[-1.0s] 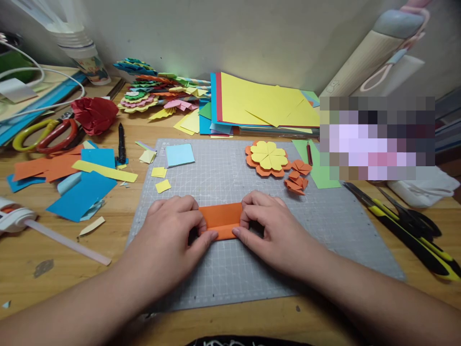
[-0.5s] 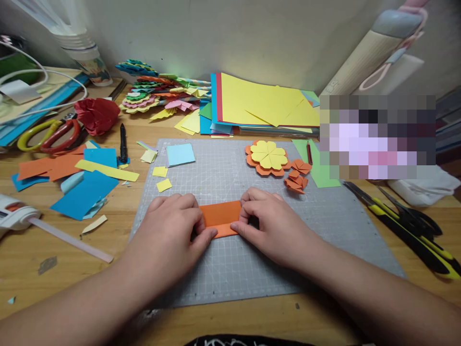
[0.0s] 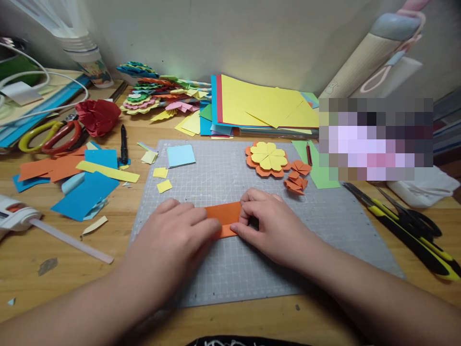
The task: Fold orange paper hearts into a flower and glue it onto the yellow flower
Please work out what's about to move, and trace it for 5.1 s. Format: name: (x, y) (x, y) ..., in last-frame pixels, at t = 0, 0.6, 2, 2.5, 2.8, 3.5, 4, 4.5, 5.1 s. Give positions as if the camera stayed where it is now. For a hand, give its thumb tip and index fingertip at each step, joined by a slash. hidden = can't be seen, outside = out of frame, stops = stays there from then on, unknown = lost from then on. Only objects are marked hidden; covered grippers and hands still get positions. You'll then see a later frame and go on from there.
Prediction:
left hand: (210, 233)/(210, 237) (202, 243)/(223, 234) (205, 246)/(222, 234) (208, 247)/(222, 242) (210, 251)/(232, 232) (214, 254)/(238, 233) (219, 252)/(238, 239) (228, 265)/(230, 264) (200, 267)/(213, 249)
right hand: (235, 223)/(248, 230) (236, 223)/(247, 230) (241, 249)/(236, 245) (257, 218)/(234, 214) (255, 218)/(235, 218) (250, 218)/(235, 218) (242, 221)/(226, 214) (244, 221)/(229, 211) (244, 222)/(230, 212)

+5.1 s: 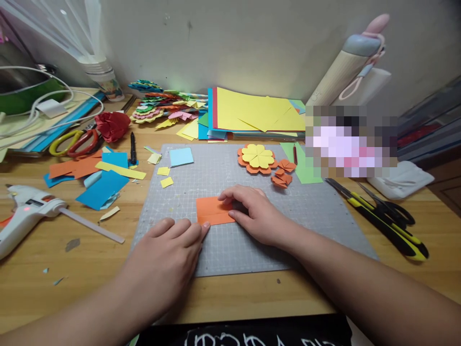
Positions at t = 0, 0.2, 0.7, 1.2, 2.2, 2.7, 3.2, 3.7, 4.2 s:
left hand: (195, 245)/(207, 234) (183, 251)/(195, 242) (205, 227)/(203, 223) (204, 225)/(212, 220) (203, 226)/(210, 212) (200, 234)/(205, 234) (200, 240)/(212, 231) stops
right hand: (234, 211)/(221, 202) (233, 211)/(220, 202) (225, 220)/(219, 216) (227, 220)/(225, 225) (218, 215)/(217, 220) (220, 212)/(220, 217) (220, 213)/(220, 217) (230, 234)/(218, 229) (249, 231)/(238, 227)

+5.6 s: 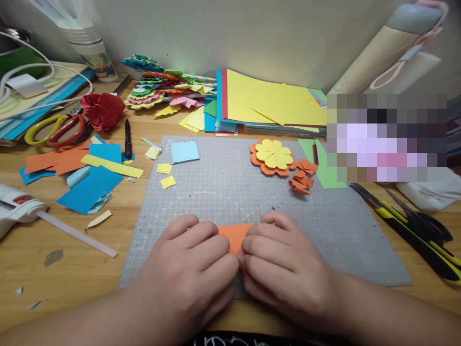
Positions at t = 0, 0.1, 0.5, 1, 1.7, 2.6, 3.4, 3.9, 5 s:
orange folding paper: (236, 239) (237, 236) (239, 237) (244, 241) (231, 230) (228, 226) stops
left hand: (231, 262)/(218, 280) (226, 256)/(215, 274) (229, 255)/(235, 254) (228, 257)/(235, 263) (217, 218)/(217, 216) (219, 226)/(226, 226) (226, 237)/(223, 244) (222, 255)/(231, 249) (216, 262)/(231, 246)
right hand: (245, 258)/(256, 279) (250, 251)/(260, 272) (250, 254)/(256, 270) (273, 253)/(270, 269) (249, 255)/(241, 264) (237, 248)/(233, 231) (243, 245)/(237, 244) (243, 237)/(246, 245) (245, 227)/(248, 237)

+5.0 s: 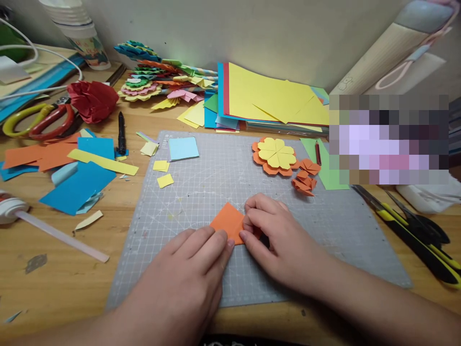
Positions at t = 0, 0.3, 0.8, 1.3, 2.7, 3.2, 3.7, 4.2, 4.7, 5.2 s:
left hand: (217, 267)/(232, 250) (221, 266)/(235, 247) (217, 267)/(231, 249) (221, 265)/(230, 260) (228, 257)/(236, 247) (228, 258)/(234, 248) (210, 245)/(228, 251) (203, 247)/(232, 245) (210, 244)/(233, 245) (225, 241)/(230, 236)
right hand: (247, 229)/(250, 240) (248, 230)/(254, 241) (247, 230)/(252, 239) (246, 229)/(253, 238) (249, 233)/(249, 236) (254, 260)/(241, 251) (276, 278)/(262, 275) (260, 291)/(247, 284) (257, 283)/(243, 282) (238, 245)/(241, 242)

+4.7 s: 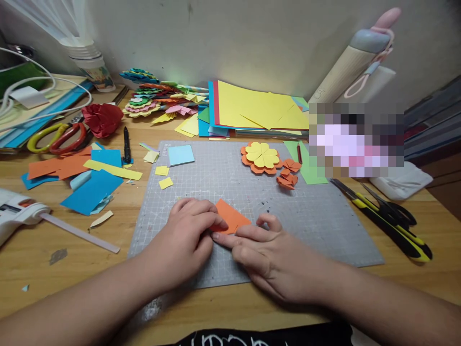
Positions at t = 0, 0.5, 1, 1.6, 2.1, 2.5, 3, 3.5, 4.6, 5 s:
left hand: (206, 233)/(225, 233) (218, 230)/(222, 226) (226, 229)/(222, 230) (215, 231)/(224, 237) (218, 224)/(215, 231) (216, 218)/(209, 225) (222, 221)/(212, 227) (220, 219)/(212, 227) (217, 216)/(211, 223) (216, 215)/(211, 223)
right hand: (246, 263)/(235, 264) (229, 232)/(233, 232) (238, 223)/(236, 226) (241, 229)/(225, 227) (248, 234)/(228, 232) (252, 235)/(227, 231) (251, 239)/(226, 231) (250, 237)/(227, 232) (252, 235)/(224, 232) (243, 243)/(222, 233)

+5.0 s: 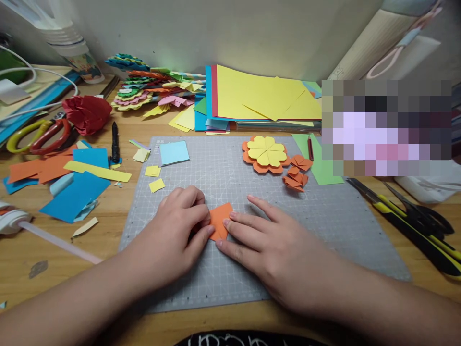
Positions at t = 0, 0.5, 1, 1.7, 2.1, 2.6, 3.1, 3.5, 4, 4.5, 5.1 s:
orange folding paper: (220, 221) (220, 221) (220, 221) (220, 220) (221, 219) (221, 219) (220, 216) (218, 226) (217, 230) stops
left hand: (211, 223)/(206, 232) (209, 222)/(206, 231) (210, 221)/(205, 230) (210, 223)/(205, 231) (209, 223)/(206, 229) (212, 223)/(207, 229) (210, 220)/(206, 228) (215, 224)/(206, 227) (202, 262)/(214, 260) (206, 278)/(217, 268) (212, 279)/(217, 264)
right hand: (242, 258)/(218, 244) (236, 272)/(212, 242) (233, 273)/(214, 242) (238, 271)/(214, 240) (234, 265)/(215, 239) (234, 257)/(212, 239) (220, 257)/(205, 238) (237, 236)/(217, 229) (227, 237)/(234, 232) (226, 232)/(233, 234) (227, 227)/(235, 234)

